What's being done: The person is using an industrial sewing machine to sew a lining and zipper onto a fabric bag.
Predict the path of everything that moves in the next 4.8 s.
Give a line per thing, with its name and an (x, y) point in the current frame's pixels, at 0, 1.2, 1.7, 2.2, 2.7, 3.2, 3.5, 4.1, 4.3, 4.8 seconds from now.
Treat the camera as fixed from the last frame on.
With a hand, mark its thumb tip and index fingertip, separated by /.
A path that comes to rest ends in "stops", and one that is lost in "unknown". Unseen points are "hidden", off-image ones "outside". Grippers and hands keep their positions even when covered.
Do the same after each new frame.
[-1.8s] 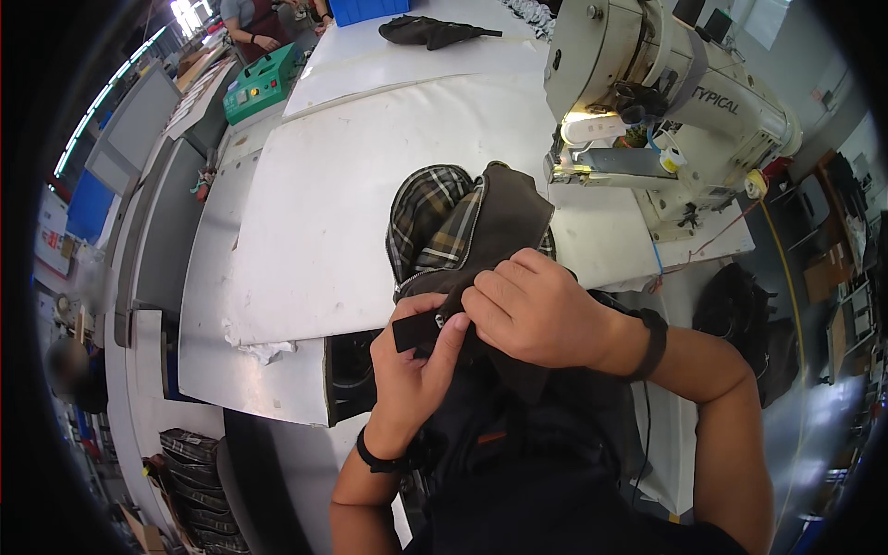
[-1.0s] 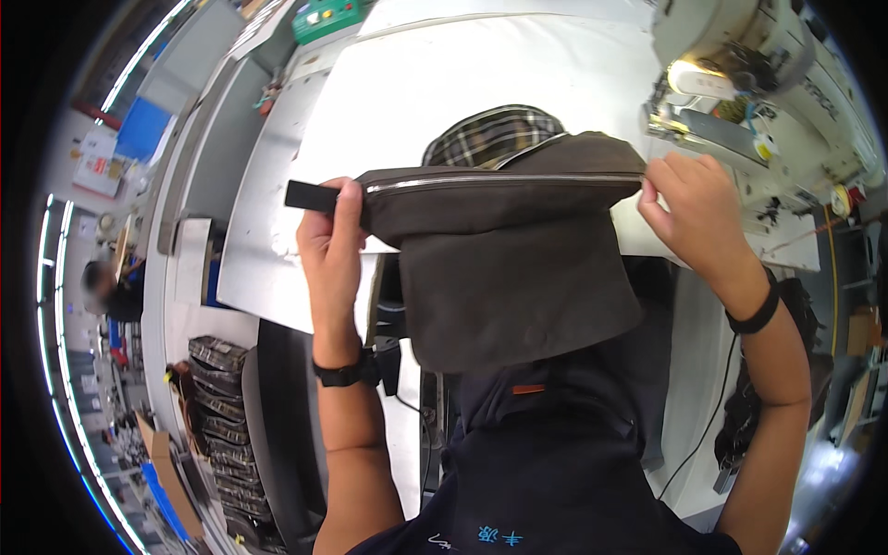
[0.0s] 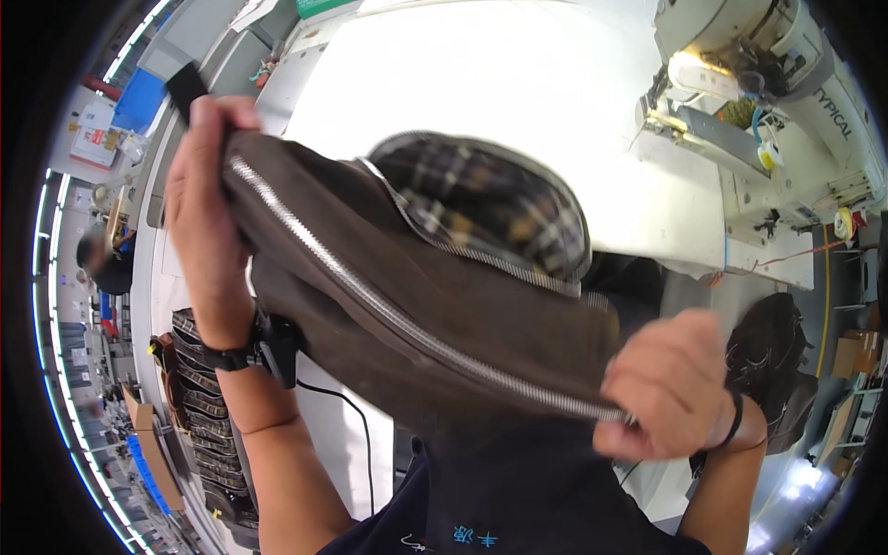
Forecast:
brown zippered bag with plaid lining: (423, 298) (482, 316) (479, 323) (476, 316) (481, 321) (484, 317) (488, 317) (500, 323) stops
left hand: (204, 109)/(255, 127) (435, 157)/(455, 222) (433, 180)/(449, 233) (425, 209)/(440, 229) (448, 246)/(443, 203) (434, 214)/(442, 208) (430, 200)/(447, 222) (431, 201)/(456, 222) (452, 241)/(466, 218) (453, 240)/(470, 222)
right hand: (603, 406)/(618, 385) (548, 415)/(570, 402) (546, 400)/(567, 388) (542, 398)/(565, 387) (537, 401)/(561, 392) (545, 406)/(568, 401) (552, 402)/(573, 402) (559, 415)/(581, 412) stops

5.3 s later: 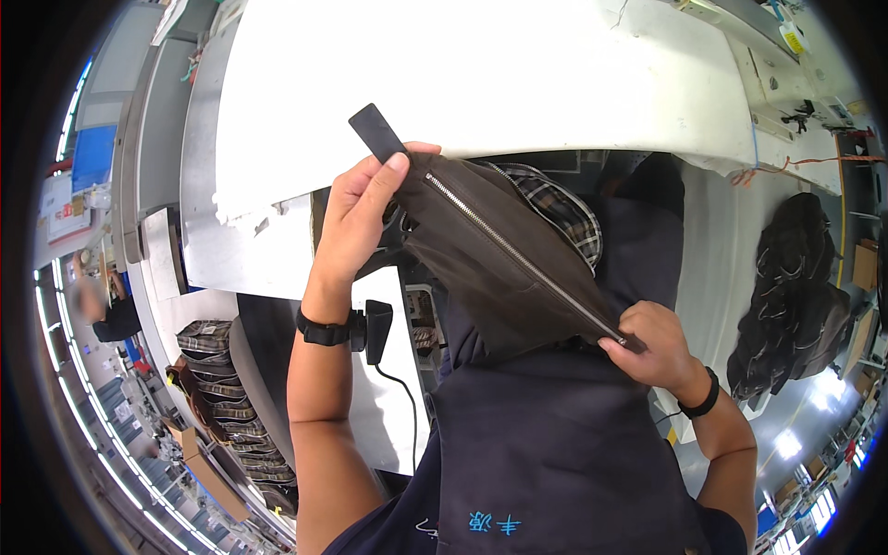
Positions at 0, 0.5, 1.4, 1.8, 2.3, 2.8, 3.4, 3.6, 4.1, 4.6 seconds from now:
brown zippered bag with plaid lining: (511, 254) (511, 255) (513, 258) (521, 259) (523, 260) (523, 259) (523, 256) (531, 256) (537, 260) (504, 266)
left hand: (403, 160)/(433, 153) (398, 178)/(429, 147) (376, 186)/(395, 150) (388, 190)/(407, 152) (401, 189)/(417, 154) (401, 185)/(419, 152) (424, 180)/(438, 157) (414, 175)/(421, 155) (420, 163)/(418, 182) (215, 231)/(235, 224)
right hand: (606, 342)/(625, 338) (603, 346)/(622, 341) (612, 369)/(632, 363) (608, 371)/(631, 366) (608, 368)/(628, 364) (606, 368)/(627, 362) (607, 356)/(630, 350) (604, 344)/(626, 338) (605, 344)/(628, 336) (643, 349)/(666, 331)

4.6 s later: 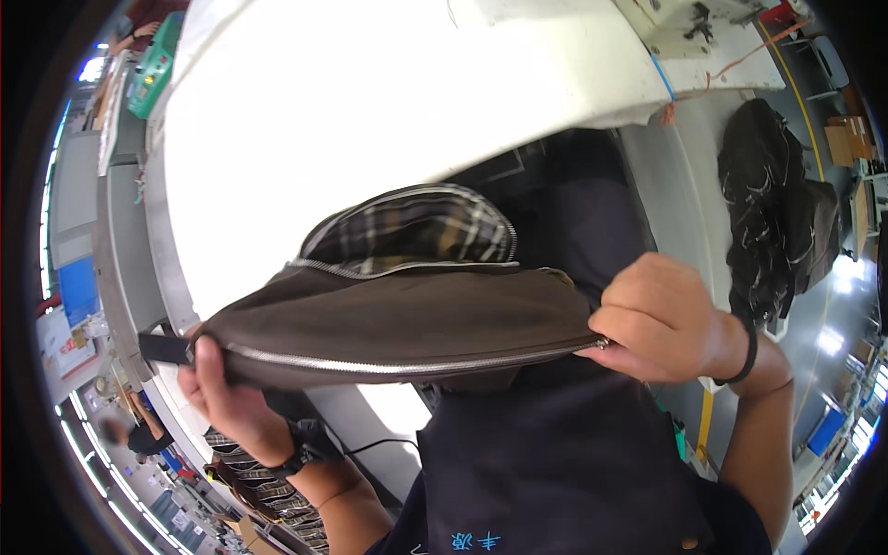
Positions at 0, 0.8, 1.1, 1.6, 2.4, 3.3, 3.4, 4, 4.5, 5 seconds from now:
brown zippered bag with plaid lining: (409, 312) (315, 131) (348, 130) (375, 121) (388, 126) (400, 137) (399, 142) (397, 171) (389, 168) (357, 172)
left hand: (197, 344)/(210, 335) (454, 307)/(367, 238) (428, 274)/(420, 217) (429, 255)/(432, 247) (435, 235)/(445, 255) (413, 250)/(433, 289) (418, 261)/(439, 296) (269, 135)/(210, 116) (179, 95)/(216, 101) (178, 85)/(214, 85)
right hand: (584, 343)/(594, 322) (367, 200)/(385, 179) (431, 206)/(422, 172) (491, 247)/(492, 271) (480, 258)/(479, 274) (486, 238)/(471, 277) (490, 240)/(476, 281) (482, 268)/(501, 309) (511, 233)/(498, 268) (479, 242)/(470, 281)

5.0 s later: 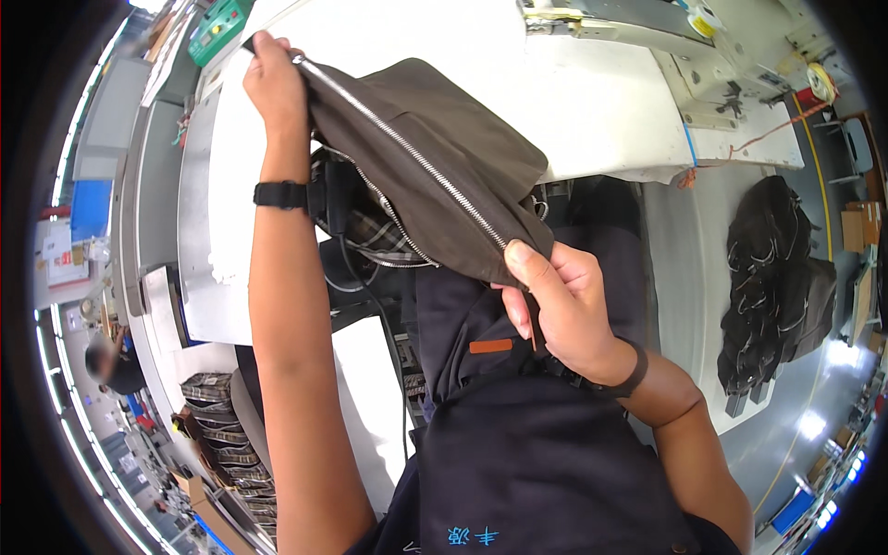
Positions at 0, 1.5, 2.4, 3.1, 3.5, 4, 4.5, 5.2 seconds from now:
brown zippered bag with plaid lining: (416, 164) (432, 183) (459, 179) (445, 180) (458, 178) (448, 184) stops
left hand: (262, 37)/(294, 50) (328, 49)/(347, 71) (351, 33)/(363, 54) (322, 44)/(330, 52) (476, 307)/(468, 317) (473, 277)/(486, 312) (504, 291)/(514, 293) (463, 267)/(505, 302)
right hand: (514, 245)/(497, 279) (495, 310)/(488, 339) (509, 285)/(508, 306) (531, 287)/(526, 315) (525, 300)/(516, 321) (517, 302)/(507, 323) (525, 295)/(519, 329) (525, 295)/(505, 322)

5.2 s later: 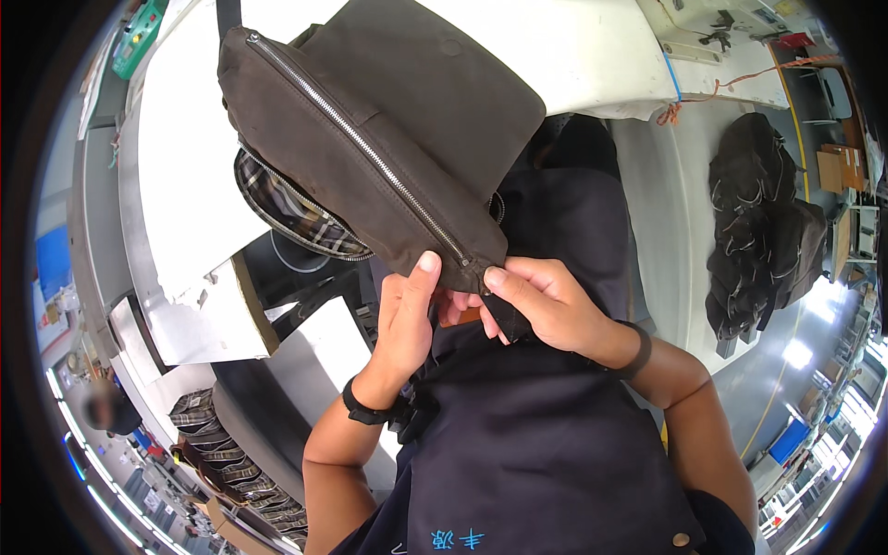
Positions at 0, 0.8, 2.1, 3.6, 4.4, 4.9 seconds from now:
brown zippered bag with plaid lining: (377, 150) (377, 146) (376, 145) (371, 146) (366, 136) (370, 137)
left hand: (410, 247)/(468, 277) (441, 277)/(470, 294) (444, 282)/(468, 303) (465, 302)/(459, 308) (268, 169)/(257, 186) (331, 223)/(343, 217)
right hand: (491, 270)/(472, 302) (491, 273)/(485, 310) (490, 271)/(482, 304) (493, 262)/(485, 303) (527, 250)/(519, 247) (409, 198)/(418, 143)

